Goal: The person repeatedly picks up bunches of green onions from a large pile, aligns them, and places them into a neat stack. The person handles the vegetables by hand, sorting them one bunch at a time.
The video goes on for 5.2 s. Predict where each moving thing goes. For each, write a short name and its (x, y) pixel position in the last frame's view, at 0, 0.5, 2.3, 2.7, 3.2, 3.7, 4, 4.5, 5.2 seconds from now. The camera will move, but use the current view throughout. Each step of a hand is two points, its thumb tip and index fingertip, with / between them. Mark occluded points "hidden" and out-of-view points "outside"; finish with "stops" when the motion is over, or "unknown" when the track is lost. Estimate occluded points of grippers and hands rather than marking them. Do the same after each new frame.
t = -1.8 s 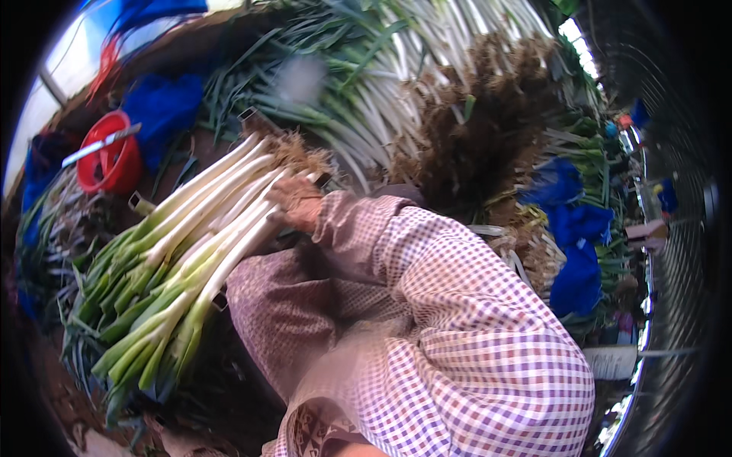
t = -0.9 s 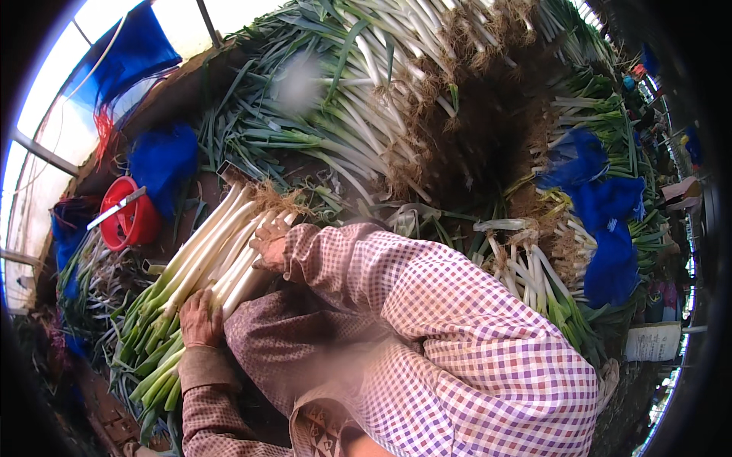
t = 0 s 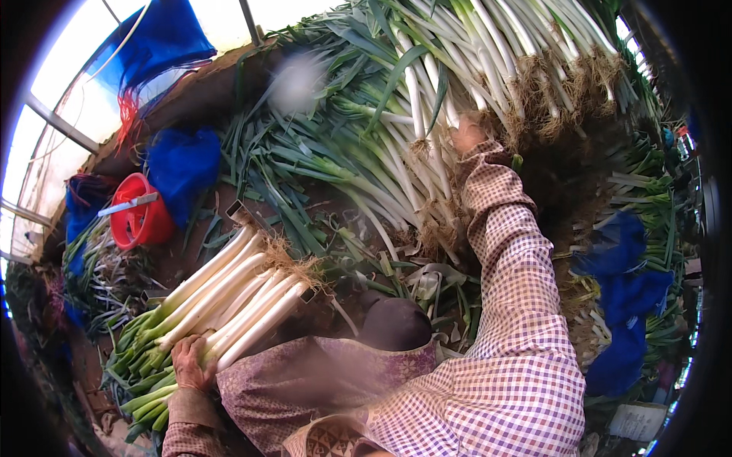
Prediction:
single green onion: (437, 82) (409, 151) (578, 378) hidden hidden hidden hidden hidden hidden
pair of green onions: hidden hidden (340, 169) (331, 157) (322, 187) (329, 161) (327, 192) (408, 226) (316, 273)
left hand: (214, 360)/(203, 341) (213, 351)/(202, 334) (210, 342)/(201, 326) (217, 363)/(205, 344) (214, 371)/(202, 352) (216, 373)/(203, 352) (218, 370)/(204, 349) (308, 315)/(295, 269) (180, 248)/(174, 225)
right hand: (446, 129)/(462, 119) (408, 245)/(415, 231) (570, 327)/(568, 324) (378, 195)/(384, 178) (365, 225)/(371, 216) (384, 188)/(387, 174) (382, 243)/(387, 227) (513, 255)/(506, 240) (441, 302)/(448, 283)

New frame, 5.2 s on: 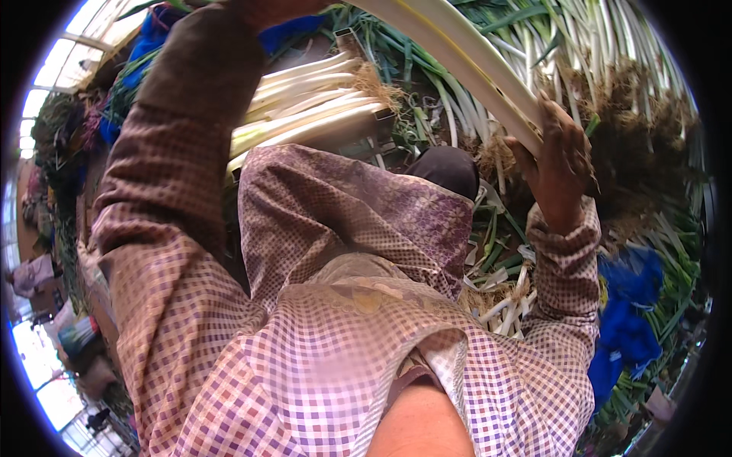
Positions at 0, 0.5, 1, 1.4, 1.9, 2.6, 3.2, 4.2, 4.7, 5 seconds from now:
pair of green onions: (440, 40) (257, 118) (247, 126) (219, 147) (272, 134) (272, 134) (272, 134) hidden hidden hidden
bunch of three green onions: hidden hidden hidden hidden hidden (488, 78) (481, 81) (476, 169) (484, 255) (520, 240)
yellowish onion leaf: hidden (264, 97) (264, 97) (213, 113) outside hidden hidden hidden hidden hidden
left hand: outside (228, 148)/(215, 119) (236, 145)/(217, 125) (238, 144)/(222, 127) (236, 141)/(223, 120) (216, 146)/(207, 129) (211, 152)/(202, 132) (329, 151)/(330, 108) (473, 263)/(514, 263) (518, 229)/(561, 247)
right hand: (515, 136)/(538, 94) (341, 109)/(328, 88) (298, 90)/(290, 75) (214, 113)/(203, 109) outside (490, 131)/(501, 127) (474, 107)/(480, 113) (488, 216)/(467, 210) (485, 355)/(481, 316) (506, 364)/(509, 314)

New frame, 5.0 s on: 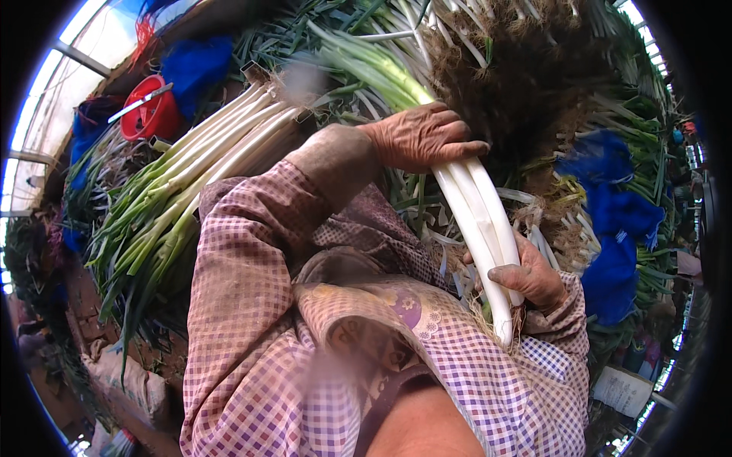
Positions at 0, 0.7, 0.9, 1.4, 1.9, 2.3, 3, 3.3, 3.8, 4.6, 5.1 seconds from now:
bunch of three green onions: (446, 160) (128, 205) (140, 181) (176, 159) (185, 154) (181, 161) (175, 168) (171, 173) (169, 181) (165, 172) (190, 149)
left hand: (446, 158)/(489, 147) (92, 230)/(89, 201) (115, 206)/(113, 183) (164, 186)/(149, 167) (169, 184)/(152, 168) (162, 180)/(152, 169) (160, 174)/(154, 174) (165, 166)/(159, 171) (126, 202)/(131, 216) (122, 167)/(113, 169) (209, 170)/(184, 149)
right hand: (494, 275)/(475, 232) (250, 180)/(190, 132) (215, 111)/(192, 101) (253, 98)/(227, 93) (232, 137)/(226, 118) (216, 126)/(218, 124) (232, 97)/(235, 94) (235, 94)/(236, 91) (243, 93)/(246, 92) (236, 94)/(240, 91) (232, 94)/(232, 90)

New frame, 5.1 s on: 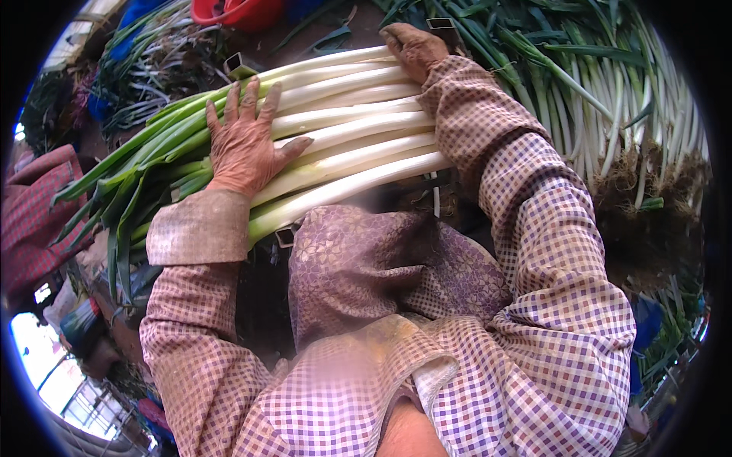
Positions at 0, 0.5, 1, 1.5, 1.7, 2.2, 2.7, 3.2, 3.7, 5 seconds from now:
bunch of three green onions: (286, 89) (288, 90) (303, 77) stops
pair of green onions: hidden hidden (530, 106) (517, 105) (519, 102) (495, 144) (488, 147) (525, 163) (581, 292) hidden
left hand: (307, 140)/(275, 86) (282, 139)/(262, 88) (265, 152)/(244, 97) (263, 157)/(236, 101) unknown
right hand: (382, 35)/(382, 27) (368, 47)/(368, 29) (539, 153)/(545, 150) (524, 153)/(536, 153) (522, 153)/(531, 152) (490, 218)/(495, 210) (474, 175)/(498, 156) (519, 202)/(531, 177) (578, 340)/(599, 310) (578, 174)/(591, 162)

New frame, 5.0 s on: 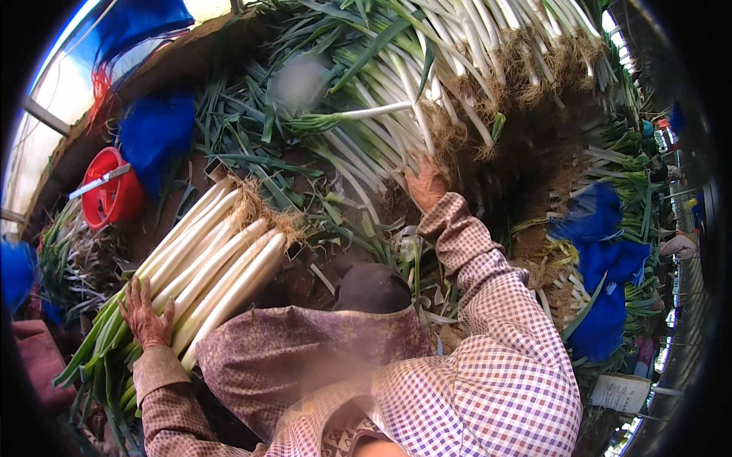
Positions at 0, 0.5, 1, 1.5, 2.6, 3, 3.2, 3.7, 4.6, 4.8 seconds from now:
loose bunch of green onions: hidden (501, 2) (501, 2) outside outside (457, 5) (436, 43) (401, 140) (361, 183) (361, 183)
leafy green onion: hidden hidden hidden hidden hidden hidden outside outside (460, 92) (443, 91)
right hand: (409, 170)/(414, 150) (420, 103)/(455, 84) (499, 80)/(537, 66) (513, 79)/(526, 63) (470, 84)/(494, 66) (458, 118)/(474, 105) (442, 165)/(454, 153) (393, 239)/(409, 226) (488, 80)/(477, 70) (472, 88)/(459, 74)

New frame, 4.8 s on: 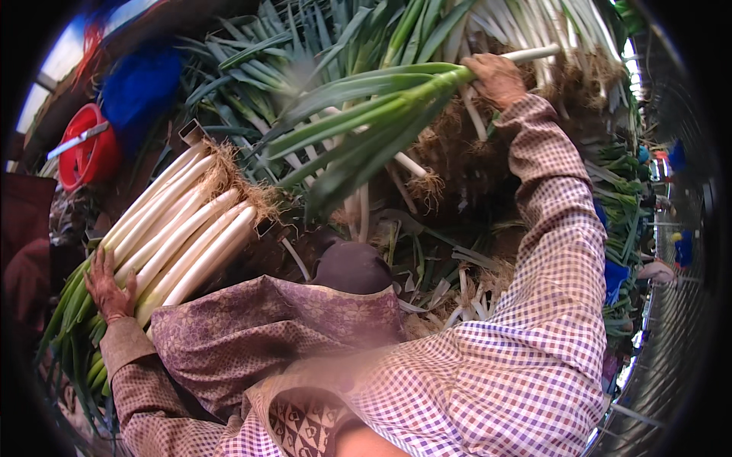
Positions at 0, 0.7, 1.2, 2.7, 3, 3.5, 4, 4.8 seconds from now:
leafy green onion: (446, 78) (605, 339) hidden hidden hidden hidden hidden hidden
pair of green onions: hidden (333, 111) (344, 118) (427, 252) (495, 301) (510, 204) (291, 59) (165, 292)
left hand: (124, 274)/(108, 248) (132, 251)/(112, 229) (127, 262)/(108, 239) (131, 252)/(113, 225) (292, 256)/(281, 186) (434, 198)/(413, 171) unknown
right hand: (477, 80)/(466, 63) (597, 320)/(596, 322) (422, 166)/(430, 147) (520, 271)/(518, 248) (620, 263)/(618, 238) unknown

